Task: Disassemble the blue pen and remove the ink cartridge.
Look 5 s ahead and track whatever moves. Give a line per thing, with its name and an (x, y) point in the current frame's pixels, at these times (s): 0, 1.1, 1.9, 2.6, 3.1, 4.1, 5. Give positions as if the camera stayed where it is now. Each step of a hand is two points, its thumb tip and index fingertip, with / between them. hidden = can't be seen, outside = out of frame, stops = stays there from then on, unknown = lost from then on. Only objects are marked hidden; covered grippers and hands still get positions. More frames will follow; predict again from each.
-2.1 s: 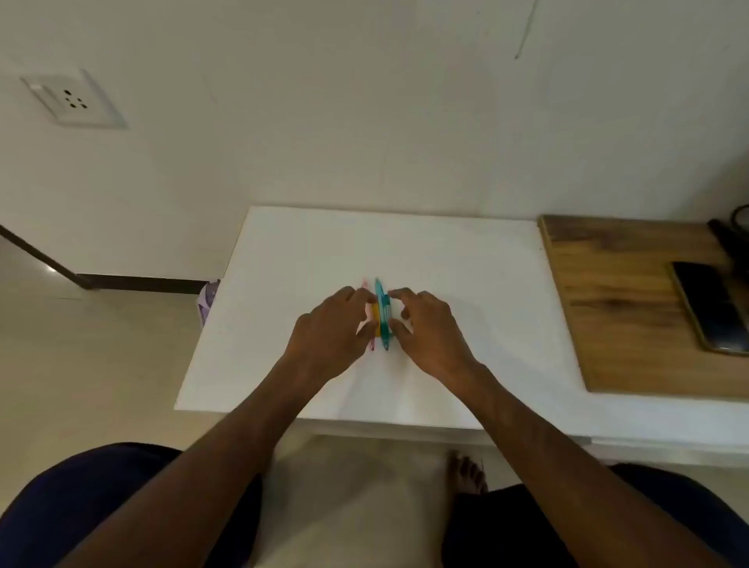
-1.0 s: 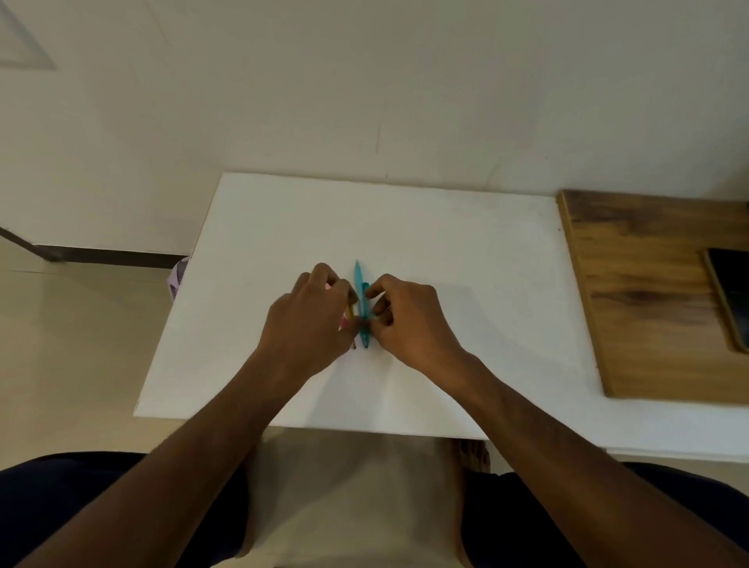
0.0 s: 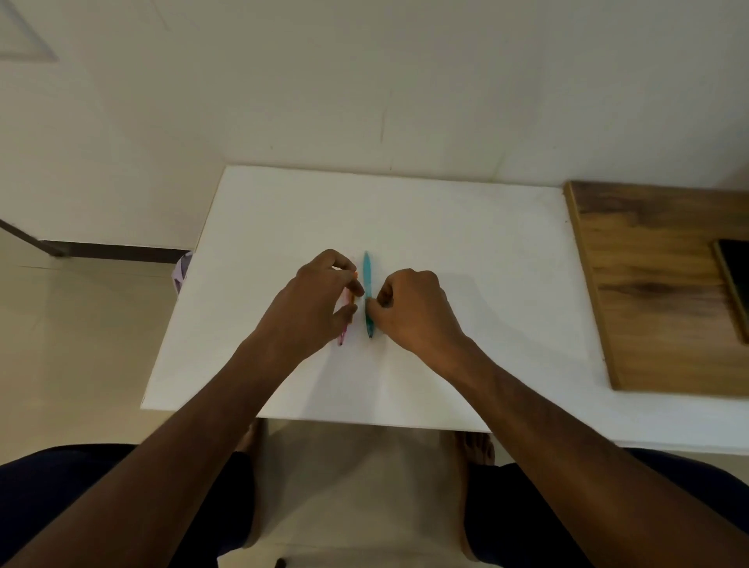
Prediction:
teal mechanical pencil: (369, 294) (357, 278) (379, 288) (398, 297) (403, 299) (434, 352) (440, 346)
pink mechanical pencil: (348, 302) (361, 286) stops
tiny pencil eraser: hidden hidden hidden (414, 291) (419, 288) (468, 289) (468, 291)
left hand: (354, 305)/(358, 290) (355, 253)/(339, 249) (384, 268)/(397, 291) (398, 296)/(413, 300) (405, 291)/(412, 297) (443, 316)/(436, 310) (393, 286)/(364, 293)
right hand: (361, 296)/(383, 302) (357, 288)/(370, 299) (396, 271)/(394, 268) (468, 281)/(474, 283) (423, 282)/(423, 285) (462, 284)/(477, 286) (524, 236)/(503, 245)

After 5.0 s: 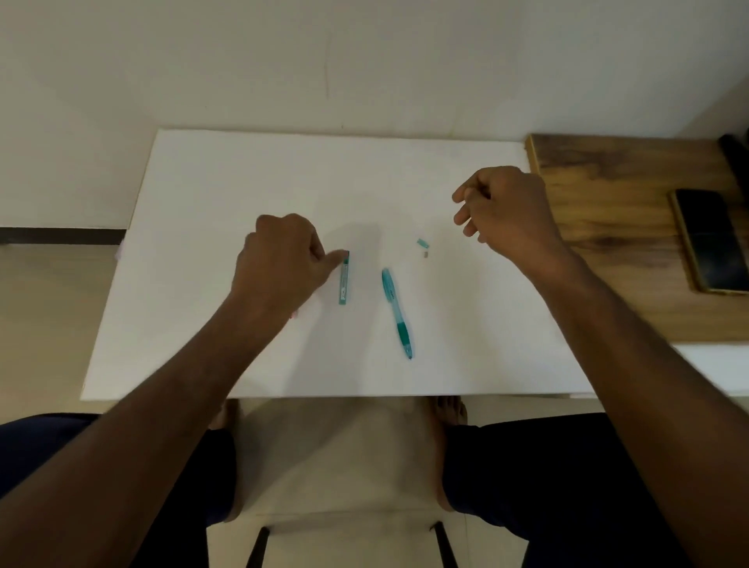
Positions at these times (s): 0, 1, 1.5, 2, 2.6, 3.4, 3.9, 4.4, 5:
clear teal lead case: (344, 279) (372, 255) (370, 245) (359, 263) (392, 265) (384, 235) (387, 236) (408, 195) (408, 200)
dark teal lead case cap: (345, 254) (385, 245) (381, 232) (410, 194) (435, 281) stops
left hand: (346, 253)/(316, 263) (381, 260)/(371, 260) (372, 245)/(373, 249) (373, 229)/(378, 235) (378, 237)/(381, 237) (291, 184)/(384, 164) (277, 172)/(374, 153) (360, 177)/(379, 200) (379, 194)/(379, 199)
right hand: (481, 192)/(460, 203) (384, 232)/(385, 233) (389, 223)/(390, 226) (420, 190)/(413, 199) (429, 249)/(444, 250) (372, 232)/(373, 227) (380, 231)/(379, 229) (422, 199)/(416, 193) (418, 206)/(414, 200)

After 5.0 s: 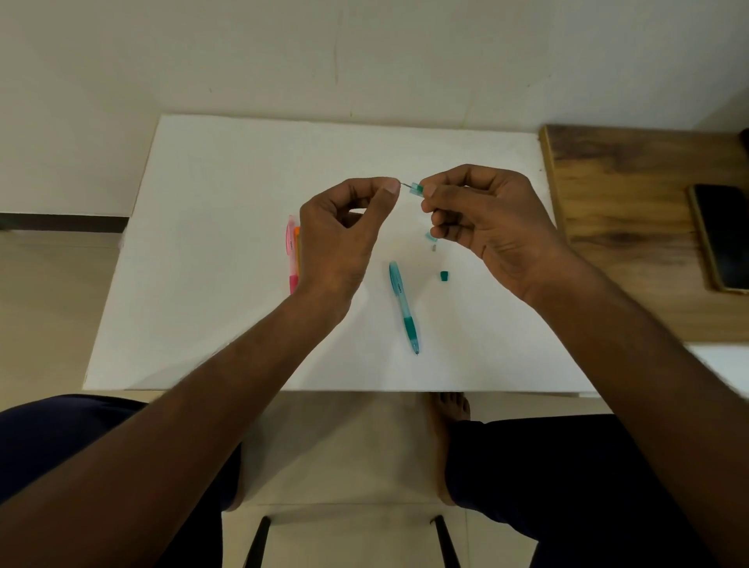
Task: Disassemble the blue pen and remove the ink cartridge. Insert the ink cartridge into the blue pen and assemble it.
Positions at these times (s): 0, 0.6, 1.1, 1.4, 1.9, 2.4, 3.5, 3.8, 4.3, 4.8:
teal mechanical pencil: (404, 307) (404, 307) (404, 307) (404, 307) (404, 307) (404, 307) (405, 298) (409, 231) (428, 205) (428, 207)
clear teal lead case: (421, 191) (432, 185) (470, 172) (463, 178) (453, 201) (466, 259) (450, 268) (444, 272) stops
thin pencil lead: (406, 185) (404, 181) (367, 269) (369, 280) (372, 287) (377, 275) (373, 206) (370, 158) (378, 171) (374, 172)
left hand: (389, 185)/(389, 190) (376, 171)/(377, 177) (359, 241)/(351, 248) (361, 250)/(349, 257) (363, 256)/(353, 266) (367, 246)/(360, 254) (344, 176)/(351, 185) (325, 136)/(335, 151) (343, 148)/(346, 167) (340, 149)/(343, 167)
right hand: (430, 198)/(426, 192) (440, 195)/(437, 187) (478, 176)/(475, 172) (469, 181)/(468, 179) (454, 197)/(460, 175) (457, 248)/(470, 237) (380, 274)/(399, 270) (411, 233)/(423, 221) (421, 204)/(412, 189) (422, 206)/(410, 191)

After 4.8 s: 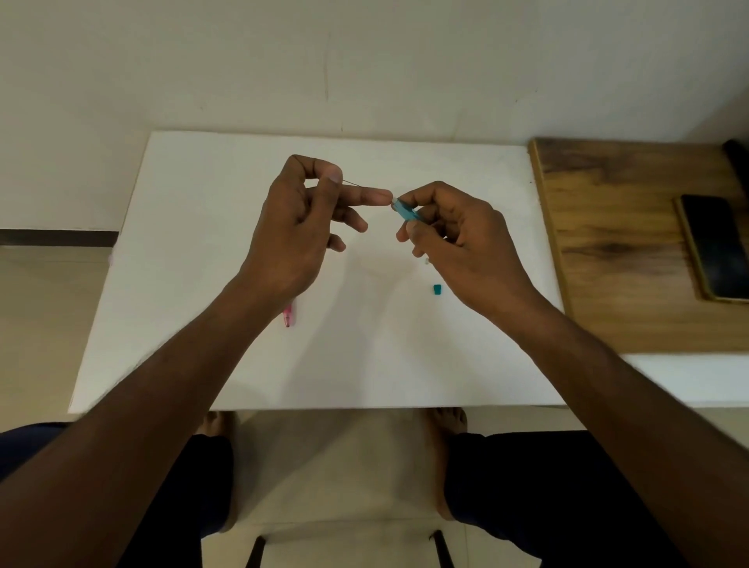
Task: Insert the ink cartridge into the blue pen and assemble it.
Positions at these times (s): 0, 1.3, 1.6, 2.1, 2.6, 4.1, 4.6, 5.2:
teal mechanical pencil: (419, 223) (377, 265) (379, 254) (359, 240) (361, 261) (360, 247) (364, 243) (360, 239)
small light blue pencil cap: (425, 249) (425, 249) (425, 249) (425, 249) (425, 249) (425, 249) (425, 249) (412, 231)
tiny pencil eraser: (429, 261) (429, 261) (429, 261) (429, 261) hidden (401, 228) (390, 208) (386, 205)
left hand: (330, 167)/(333, 184) (379, 203)/(381, 197) (382, 214)/(378, 206) (364, 195)/(360, 197) (378, 216)/(374, 214) (391, 235)/(392, 231) (384, 221)/(382, 216) (378, 218)/(378, 205)
right hand: (413, 221)/(402, 206) (375, 238)/(381, 229) (375, 239)/(391, 226) (436, 239)/(441, 241) (432, 259)/(439, 262) (407, 227)/(406, 225) (422, 200)/(420, 195) (417, 217)/(417, 215)

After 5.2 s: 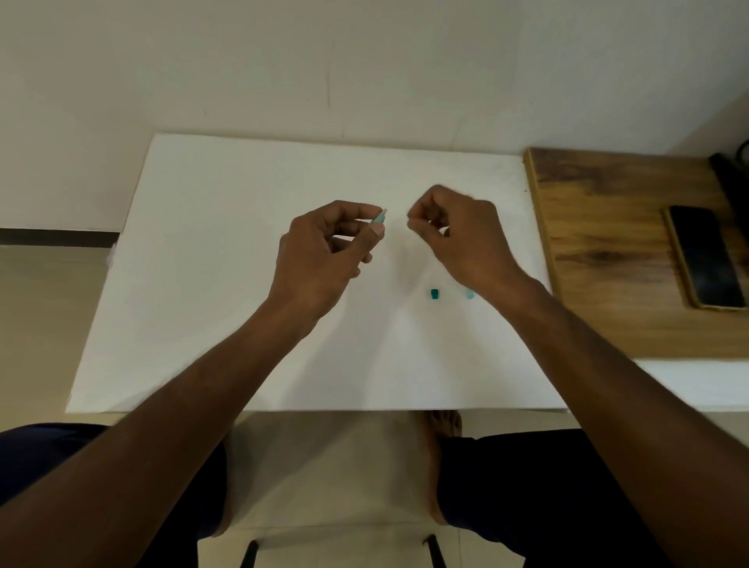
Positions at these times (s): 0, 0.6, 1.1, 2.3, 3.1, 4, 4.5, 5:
teal mechanical pencil: (359, 244) (362, 246) (366, 251) (372, 280) stops
clear teal lead case: (469, 293) (469, 293) (469, 293) hidden (458, 257) (424, 237) (418, 248) (410, 252)
dark teal lead case cap: (434, 294) (434, 294) (434, 294) hidden (436, 292) (386, 207) (391, 227) (393, 249)
small light blue pencil cap: (410, 237) (396, 216) (402, 227) hidden hidden hidden hidden hidden
left hand: (378, 224)/(377, 211) (382, 228)/(382, 220) (391, 236)/(393, 232) (378, 244)/(364, 245) (438, 288)/(440, 274) (383, 201)/(377, 202) (386, 221)/(382, 224) (387, 249)/(382, 248)
right hand: (415, 223)/(415, 221) (405, 217)/(404, 212) (409, 225)/(403, 217) (432, 294)/(450, 289) (444, 246)/(459, 247) (412, 230)/(418, 227) (402, 240)/(405, 237) (402, 257)/(405, 249)

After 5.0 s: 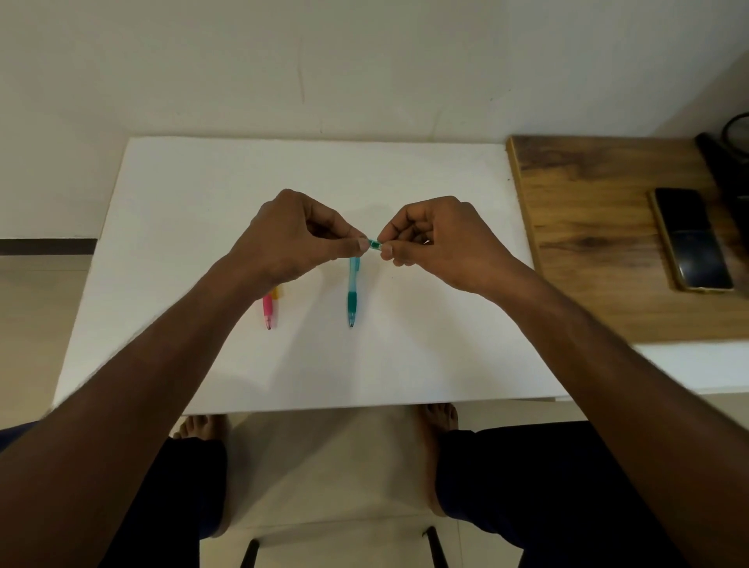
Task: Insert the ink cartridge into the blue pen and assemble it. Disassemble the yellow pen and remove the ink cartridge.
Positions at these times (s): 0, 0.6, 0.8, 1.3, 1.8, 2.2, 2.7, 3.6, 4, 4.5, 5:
pink mechanical pencil: (268, 302) (268, 302) (268, 302) (268, 302) (263, 284) (259, 283) (258, 277) (258, 265) (265, 275) (269, 239) (243, 235)
orange lead case: (276, 292) (276, 292) (276, 292) (276, 292) (265, 266) (263, 250) (316, 263) (295, 295) stops
clear teal lead case: (386, 246) (406, 249) (414, 260) (407, 270) stops
dark teal lead case cap: (371, 244) (399, 222) (411, 236) (404, 247) (404, 247) (404, 247) hidden hidden hidden hidden hidden
left hand: (366, 244)/(361, 243) (329, 212)/(322, 214) (287, 245)/(261, 242) (277, 260)/(252, 269) (272, 261)/(261, 265) (276, 239)/(263, 245) (348, 259)/(319, 251) (268, 267)/(250, 262) (283, 264)/(272, 254) (264, 231)/(277, 266) (239, 230)/(272, 250)
right hand: (381, 251)/(384, 243) (398, 239)/(406, 235) (406, 250)/(420, 248) (402, 262)/(416, 258) (403, 237)/(418, 248) (405, 225)/(417, 238) (327, 238)/(334, 245) (299, 247)/(310, 252) (287, 226)/(291, 223) (282, 231)/(278, 236) (321, 219)/(327, 219)

